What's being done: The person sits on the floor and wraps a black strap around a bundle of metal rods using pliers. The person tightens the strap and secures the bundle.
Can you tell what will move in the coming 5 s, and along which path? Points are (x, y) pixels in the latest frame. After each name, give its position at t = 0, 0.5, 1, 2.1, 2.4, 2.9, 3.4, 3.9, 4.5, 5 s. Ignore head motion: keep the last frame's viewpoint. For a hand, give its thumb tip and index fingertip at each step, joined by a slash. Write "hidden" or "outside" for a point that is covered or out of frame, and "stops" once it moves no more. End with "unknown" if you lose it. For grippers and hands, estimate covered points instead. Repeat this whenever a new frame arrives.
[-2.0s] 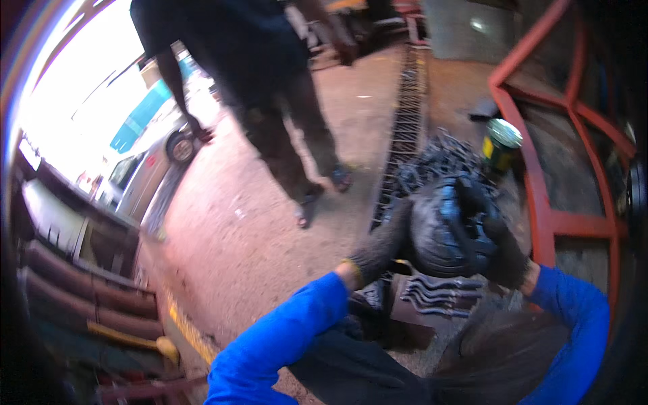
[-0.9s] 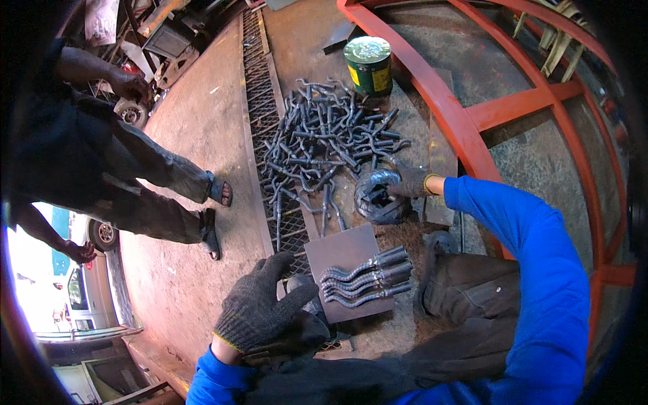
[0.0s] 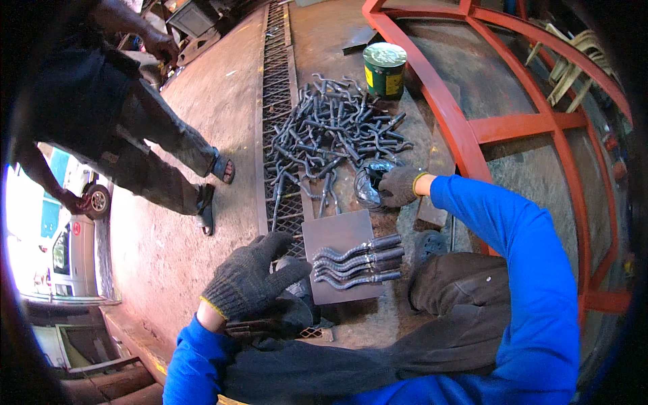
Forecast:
ball of black plastic strap: (376, 185) (379, 187) (379, 185) (384, 176) (360, 137) (343, 157) (460, 142) (442, 179) (427, 157) (369, 181)
left hand: (304, 269)/(286, 242) (308, 270)/(289, 244) (307, 266)/(291, 246) (316, 236)/(294, 225) (310, 156)/(331, 159) (254, 190)/(280, 176) (323, 202)/(334, 176) (388, 215)/(378, 175) (318, 186)/(364, 186) (295, 189)/(334, 157)
right hand: (386, 201)/(387, 191) (386, 188)/(386, 176) (393, 153)/(384, 142) (392, 189)/(390, 171) (374, 125)/(368, 125) (388, 65)/(354, 72) (547, 115)/(497, 97) (530, 131)/(476, 125) (467, 187)/(464, 140) (400, 258)/(398, 194)

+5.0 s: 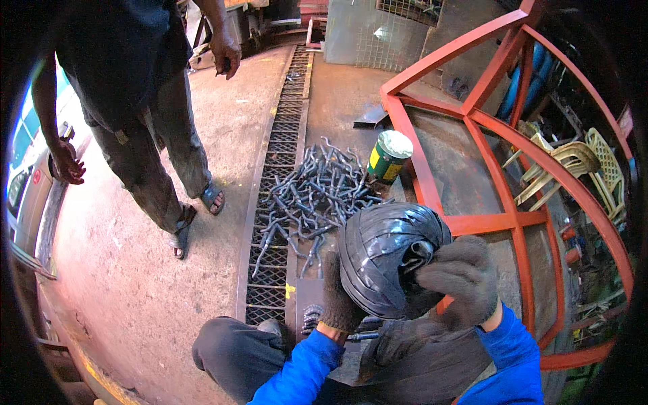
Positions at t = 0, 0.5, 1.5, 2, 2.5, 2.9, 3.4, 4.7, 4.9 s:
ball of black plastic strap: (393, 260) (377, 245) (425, 278) (439, 273) (404, 246) (394, 244) (390, 244) (359, 262) (401, 290)
left hand: (322, 252)/(363, 233) (381, 276)/(352, 237) (408, 311)/(398, 273) (426, 333)/(412, 270) (418, 297)/(392, 254) (416, 294)/(392, 255) (411, 293)/(389, 254) (353, 307)/(346, 274) (393, 335)/(399, 298)
right hand: (418, 316)/(427, 275) (418, 308)/(440, 243) (469, 220)/(437, 226) (493, 209)/(465, 208) (448, 269)/(461, 232) (427, 278)/(437, 261) (423, 277)/(431, 266) (408, 295)/(405, 258) (411, 296)/(401, 269)

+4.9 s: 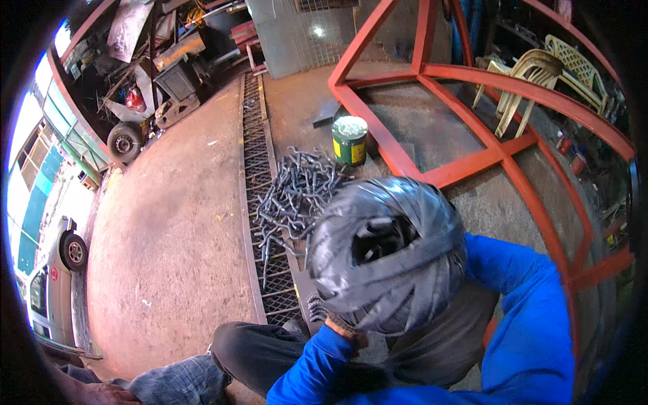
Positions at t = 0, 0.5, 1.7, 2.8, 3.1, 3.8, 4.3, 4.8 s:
ball of black plastic strap: (387, 256) (365, 248) (358, 185) (365, 236) (364, 243) stops
length of black strap: hidden (445, 127) hidden (401, 239) (430, 205) (382, 187) (375, 201) (351, 239)
left hand: (392, 301)/(384, 264) (373, 284)/(336, 239) (359, 231)/(352, 193) (358, 214)/(345, 218) (387, 205)/(383, 188) (368, 233)/(376, 237) (350, 233)/(352, 248) (344, 259)/(337, 236)
right hand: (375, 255)/(365, 234) (461, 81)/(444, 83) (381, 178)/(363, 176) (399, 234)/(400, 227) (384, 166)/(375, 162) (401, 126)/(388, 115) (431, 189)/(431, 174) (385, 244)/(370, 224)

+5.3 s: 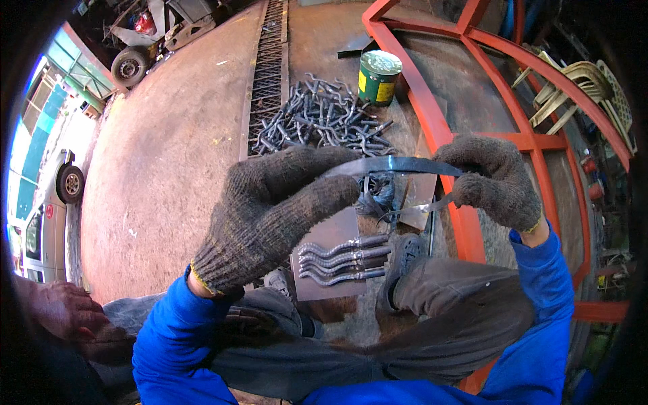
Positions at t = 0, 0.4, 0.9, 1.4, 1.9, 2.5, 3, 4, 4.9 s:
length of black strap: (395, 164) (397, 164) (394, 166) (389, 149) (364, 184) (360, 218) (393, 234) (392, 231) (393, 223)
left hand: (345, 189)/(345, 158) (346, 177)/(348, 155) (347, 188)/(349, 159) (319, 167)/(324, 164) (317, 190)/(314, 202) (312, 246)/(303, 242) (300, 284)/(287, 278) (303, 273)/(290, 274) (305, 268)/(293, 264)
right hand: (453, 180)/(436, 159) (452, 166)/(437, 163) (450, 162)/(433, 166) (447, 155)/(433, 138) (415, 190)/(404, 146) (403, 205)/(403, 204) (388, 280)/(394, 276) (385, 273)/(384, 270) (387, 267)/(394, 249)

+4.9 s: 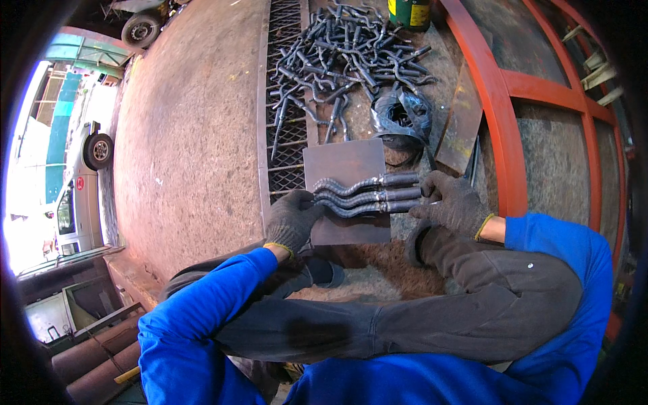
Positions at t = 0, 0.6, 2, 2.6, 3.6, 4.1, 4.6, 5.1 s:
length of black strap: (429, 162) (424, 166) (415, 115) (430, 155) (291, 60) (389, 146) (379, 104) (371, 99)
bundle of bent metal rods: (367, 195) (365, 195) (355, 208) stops
left hand: (324, 207)/(312, 202) (324, 207)/(316, 205) (354, 228)/(378, 226) (313, 28)/(343, 46) (213, 68)/(235, 48) (350, 171)/(344, 154) (348, 122)/(357, 136) (335, 116)/(351, 123)
right hand: (417, 215)/(428, 194) (418, 209)/(421, 196) (493, 99)/(474, 90) outside (400, 129)/(385, 132) (394, 81)/(395, 95) (427, 55)/(411, 55) (368, 150)/(349, 135)

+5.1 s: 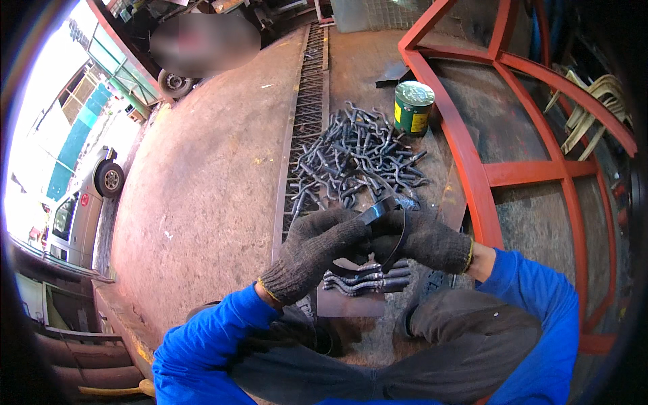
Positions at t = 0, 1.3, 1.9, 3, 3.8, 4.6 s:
length of black strap: (380, 211) (347, 195) (369, 217) (356, 230) (343, 230) (376, 246)
left hand: (359, 222)/(366, 226) (328, 206)/(335, 196) (347, 228)/(355, 225) (339, 229)/(345, 219) (330, 238)/(340, 210) (356, 258)/(366, 214)
right hand: (375, 243)/(362, 232) (408, 249)/(404, 240) (376, 258)/(366, 224) (395, 285)/(382, 264) (410, 278)/(405, 268) (384, 227)/(381, 232)

